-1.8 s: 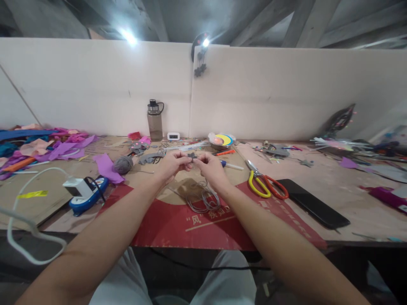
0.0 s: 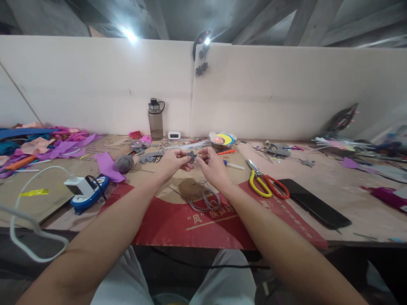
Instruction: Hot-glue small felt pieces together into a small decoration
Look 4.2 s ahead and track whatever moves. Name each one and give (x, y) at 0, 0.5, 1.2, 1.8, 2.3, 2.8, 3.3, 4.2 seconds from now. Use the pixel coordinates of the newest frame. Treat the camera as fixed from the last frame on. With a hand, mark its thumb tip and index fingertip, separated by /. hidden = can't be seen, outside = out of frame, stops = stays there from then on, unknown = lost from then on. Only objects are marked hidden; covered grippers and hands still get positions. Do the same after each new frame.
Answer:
left hand: (193, 158)/(190, 159) (193, 158)/(190, 160) (196, 163)/(200, 161) (194, 162)/(194, 165) (191, 157)/(190, 159) (194, 156)/(192, 158) (195, 158)/(195, 159) (191, 159)/(186, 162)
right hand: (198, 158)/(199, 153) (198, 159)/(198, 157) (202, 156)/(201, 159) (198, 158)/(197, 160) (195, 158)/(197, 162) (195, 156)/(198, 159) (200, 159)/(201, 162) (193, 160)/(197, 163)

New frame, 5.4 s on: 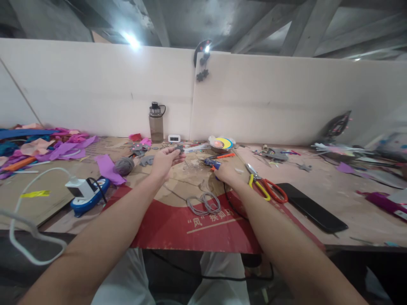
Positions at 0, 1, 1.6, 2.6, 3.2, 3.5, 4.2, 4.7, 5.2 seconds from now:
small gray felt flower: (180, 148) (179, 149) (180, 148) (177, 148) (185, 150) (188, 151) (194, 160) stops
blue hot glue gun: (214, 164) (205, 149) (205, 149) (207, 149) (217, 160) (228, 167) stops
left hand: (180, 151)/(178, 151) (179, 151)/(176, 150) (180, 150)/(177, 149) (178, 150)/(176, 147) (184, 153)/(182, 153) (187, 154)/(185, 154) (193, 162)/(192, 162) stops
right hand: (212, 167)/(215, 171) (206, 160)/(202, 152) (205, 162)/(201, 150) (206, 160)/(203, 151) (216, 164)/(222, 165) (197, 161)/(200, 156) (196, 155)/(195, 156) stops

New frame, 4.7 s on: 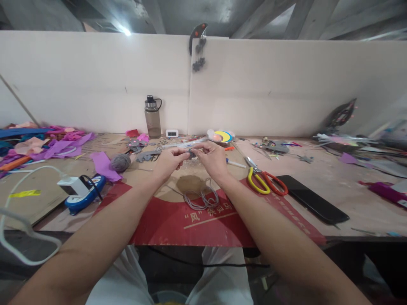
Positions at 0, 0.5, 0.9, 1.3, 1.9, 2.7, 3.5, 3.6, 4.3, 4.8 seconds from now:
small gray felt flower: (191, 154) (189, 155) (190, 156) (187, 153) (188, 151) (191, 155) (179, 150) (172, 147) (116, 130) (139, 134)
loosely coiled gray yarn: (203, 199) (203, 200) (202, 199) (203, 199) (202, 198) (203, 199) (202, 198) (202, 199) (242, 149) (198, 212)
left hand: (190, 155)/(189, 157) (189, 155)/(188, 158) (190, 156)/(188, 159) (186, 154)/(183, 155) (188, 153)/(185, 153) (190, 156)/(190, 158) (179, 152)/(176, 154) (173, 148)/(169, 150) (118, 130)/(116, 132) (141, 135)/(139, 135)
right hand: (193, 149)/(192, 149) (193, 151)/(192, 151) (193, 151)/(193, 151) (192, 153)/(192, 153) (190, 154)/(192, 156) (193, 156)/(194, 158) (191, 158)/(189, 163) (190, 160)/(188, 165) (234, 129)/(231, 133) (201, 172)/(198, 172)

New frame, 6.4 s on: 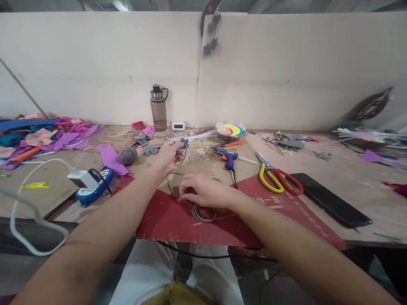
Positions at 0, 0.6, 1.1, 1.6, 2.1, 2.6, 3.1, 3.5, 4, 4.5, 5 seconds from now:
small gray felt flower: (184, 142) (176, 139) (194, 151) (198, 160) (186, 144) (188, 149) (194, 155) (191, 153) (186, 145) (185, 145) (173, 139)
loosely coiled gray yarn: (205, 211) (201, 188) (202, 182) stops
yellow and red scissors: (275, 175) (275, 175) (275, 175) (275, 175) (275, 175) (275, 175) (275, 175) (275, 175) (275, 175) (279, 170) (241, 182)
left hand: (184, 144)/(181, 145) (178, 140)/(174, 141) (196, 154)/(191, 153) (198, 160)/(194, 159) (185, 146)/(184, 145) (188, 151)/(186, 150) (192, 155)/(189, 156) (192, 155)/(189, 155) (185, 147)/(183, 147) (185, 147)/(183, 146) (172, 140)/(169, 139)
right hand: (186, 196)/(184, 199) (204, 170)/(191, 164) (205, 165)/(203, 165) (217, 160)/(209, 156) (206, 157)/(204, 159) (198, 167)/(195, 165) (206, 162)/(204, 165) (219, 142)/(217, 144) (268, 154)/(267, 155) (279, 174)/(290, 166) (247, 181)/(235, 166)

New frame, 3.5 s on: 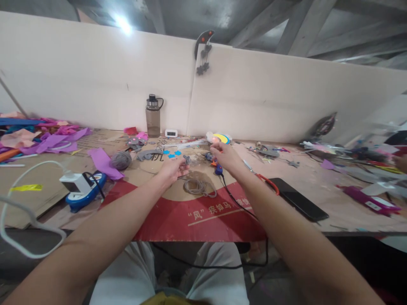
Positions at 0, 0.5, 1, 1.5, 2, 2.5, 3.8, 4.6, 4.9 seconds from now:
small gray felt flower: (186, 159) (181, 151) (180, 151) (169, 146) (173, 147) (174, 148) (175, 149) (188, 156) (191, 158)
yellow and red scissors: (270, 184) (270, 184) (261, 174) (231, 181) (219, 180) (217, 180) (219, 181) (225, 179) (232, 175)
left hand: (187, 160)/(185, 160) (181, 153)/(179, 153) (181, 153)/(179, 152) (169, 146)/(166, 146) (172, 148)/(170, 148) (175, 149)/(172, 149) (175, 150)/(173, 150) (189, 157)/(187, 157) (192, 159)/(189, 160)
right hand: (211, 150)/(209, 151) (252, 161)/(252, 162) (261, 179)/(270, 172) (236, 184)/(225, 171) (224, 185)/(216, 173) (222, 184)/(211, 172) (223, 185)/(215, 177) (226, 182)/(220, 174) (233, 174)/(229, 165)

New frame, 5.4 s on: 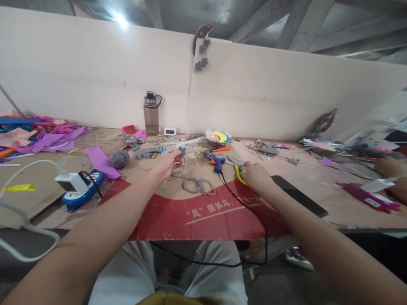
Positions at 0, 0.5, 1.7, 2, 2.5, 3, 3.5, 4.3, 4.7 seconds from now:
small gray felt flower: (182, 151) (189, 158) (178, 148) (175, 142) (191, 148) (195, 152) (173, 140) stops
left hand: (182, 152)/(181, 154) (187, 161)/(185, 160) (179, 149)/(176, 151) (176, 142)/(173, 146) (191, 150)/(189, 152) (194, 154)/(192, 156) (174, 143)/(173, 147) (168, 141)/(167, 144) (170, 143)/(170, 144)
right hand: (242, 170)/(245, 166) (197, 172)/(194, 170) (204, 169)/(211, 184) (190, 170)/(186, 179) (192, 151)/(192, 149) (198, 153)/(198, 157) (192, 161)/(188, 167) (209, 163)/(217, 159) (243, 169)/(245, 169)

